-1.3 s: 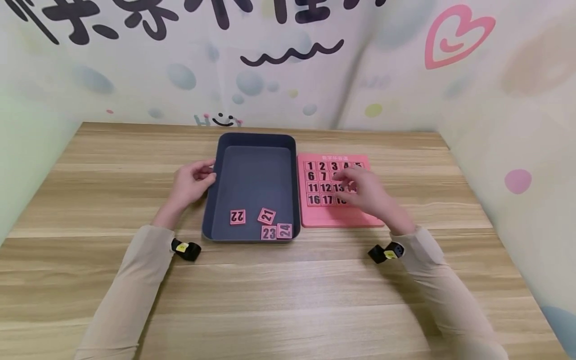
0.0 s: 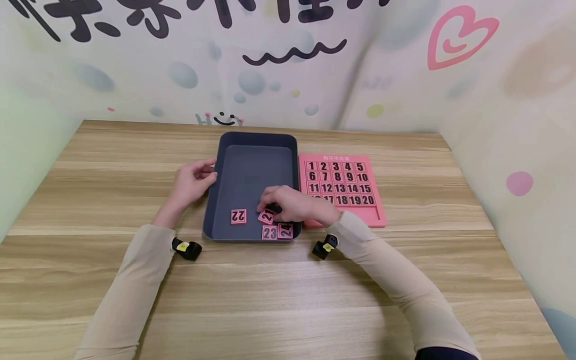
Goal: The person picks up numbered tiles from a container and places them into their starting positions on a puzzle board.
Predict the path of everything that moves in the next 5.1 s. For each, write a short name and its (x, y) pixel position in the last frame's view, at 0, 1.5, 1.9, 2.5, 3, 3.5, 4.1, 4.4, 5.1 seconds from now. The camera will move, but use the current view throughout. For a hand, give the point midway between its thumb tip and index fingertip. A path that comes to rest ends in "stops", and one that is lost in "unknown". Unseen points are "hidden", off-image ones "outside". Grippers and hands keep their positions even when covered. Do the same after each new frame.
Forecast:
pink number 21 tile: (266, 216) (317, 206) (316, 211) stops
pink number 22 tile: (239, 216) (239, 216) (239, 216) (239, 216) (239, 216) (239, 216) (238, 215) (239, 215) (281, 195)
right hand: (264, 215) (316, 208) (317, 213) (308, 204) (264, 202) (239, 213) (235, 216) (237, 216) (279, 195)

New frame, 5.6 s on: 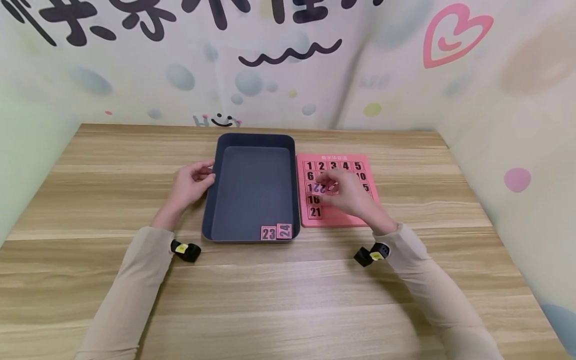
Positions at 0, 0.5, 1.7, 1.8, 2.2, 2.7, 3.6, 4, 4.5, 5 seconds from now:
pink number 22 tile: (320, 188) (326, 191) (328, 194) (328, 194) (327, 197) (327, 201) (328, 211) stops
right hand: (317, 191) (323, 194) (324, 200) (324, 200) (323, 198) (325, 203) (331, 213) (326, 210) (283, 207) (263, 228)

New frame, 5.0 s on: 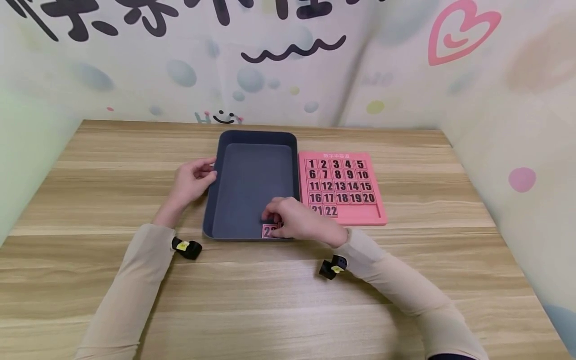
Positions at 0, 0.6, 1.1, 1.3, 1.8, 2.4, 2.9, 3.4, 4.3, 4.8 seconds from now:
pink number 23 tile: (270, 231) (268, 227) (277, 213) (295, 207) (343, 207) (349, 209) stops
right hand: (265, 227) (266, 226) (277, 213) (296, 208) (342, 208) (349, 212) (346, 212) (300, 202) (277, 227) (279, 224)

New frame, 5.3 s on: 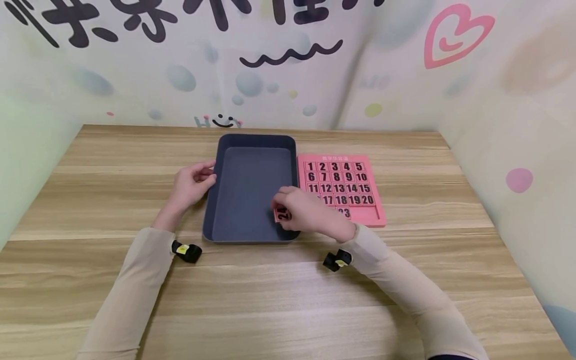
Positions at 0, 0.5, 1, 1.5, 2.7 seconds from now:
pink number 24 tile: (283, 214) (309, 200) (342, 202) (347, 202) hidden
right hand: (277, 215) (304, 199) (336, 201) (342, 202) unknown

